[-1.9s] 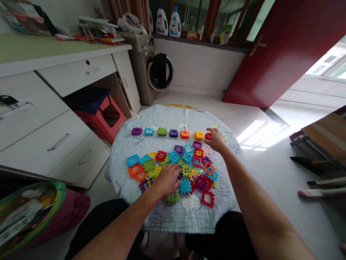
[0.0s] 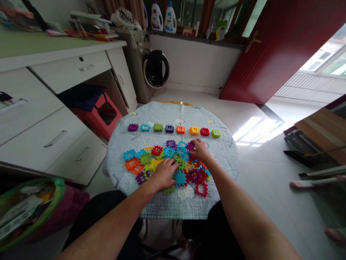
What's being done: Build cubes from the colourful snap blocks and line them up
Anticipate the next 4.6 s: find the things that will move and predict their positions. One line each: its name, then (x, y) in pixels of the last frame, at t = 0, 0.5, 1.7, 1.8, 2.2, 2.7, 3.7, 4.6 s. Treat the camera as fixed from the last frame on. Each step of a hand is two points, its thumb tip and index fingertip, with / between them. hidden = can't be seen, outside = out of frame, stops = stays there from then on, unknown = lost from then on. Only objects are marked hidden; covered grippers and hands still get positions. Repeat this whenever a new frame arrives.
solid purple snap tile: (191, 146) (182, 154) stops
left hand: (175, 182)/(179, 167) (175, 181)/(179, 167) (175, 183)/(180, 167) (175, 183)/(179, 167) (174, 180)/(178, 165) (173, 178)/(177, 164) (177, 171)/(180, 163) (171, 156)/(171, 152)
right hand: (191, 152)/(190, 145) (194, 150)/(189, 146) (192, 157)/(188, 154) (193, 157)/(189, 153) (193, 158)/(189, 152) (191, 158)/(189, 149) (197, 169)/(194, 165) (192, 186)/(188, 173)

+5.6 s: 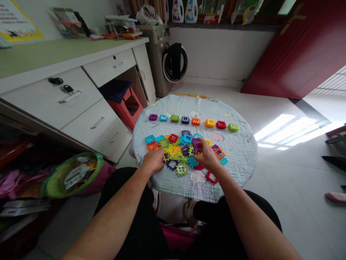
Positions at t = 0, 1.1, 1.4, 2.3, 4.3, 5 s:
purple lattice snap tile: (198, 147) (187, 150) (186, 150) (187, 151) (153, 117) (153, 116)
purple snap tile: hidden (179, 150) (183, 150) (185, 153) (153, 118) (153, 117)
left hand: (162, 163)/(163, 156) (181, 158)/(183, 146) (183, 158)/(186, 147) (186, 159)/(187, 148) (154, 121)/(155, 106) (192, 178)/(200, 168)
right hand: (195, 155)/(196, 138) (185, 158)/(185, 138) (187, 158)/(185, 139) (187, 153)/(184, 144) (204, 142)/(204, 136) (202, 158)/(199, 154)

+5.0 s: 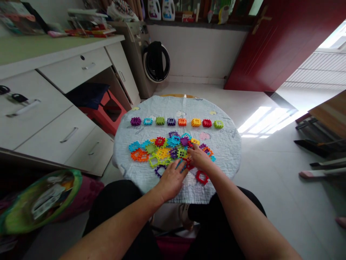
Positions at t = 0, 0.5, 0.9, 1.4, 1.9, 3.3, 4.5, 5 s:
yellow window snap tile: (195, 142) (195, 142) (195, 142) (195, 142) (194, 138) (196, 121) stops
left hand: (182, 182)/(190, 171) (171, 166)/(174, 166) (169, 161)/(172, 155) (172, 157)/(174, 153) (174, 158)/(176, 153) (173, 157)/(176, 152) (173, 158)/(175, 152) (174, 160)/(176, 154)
right hand: (191, 160)/(187, 156) (202, 150)/(198, 148) (202, 151)/(200, 144) (197, 149)/(198, 143) (192, 140)/(197, 140) (195, 126)/(196, 119) (195, 126)/(194, 119) (200, 134)/(200, 124)

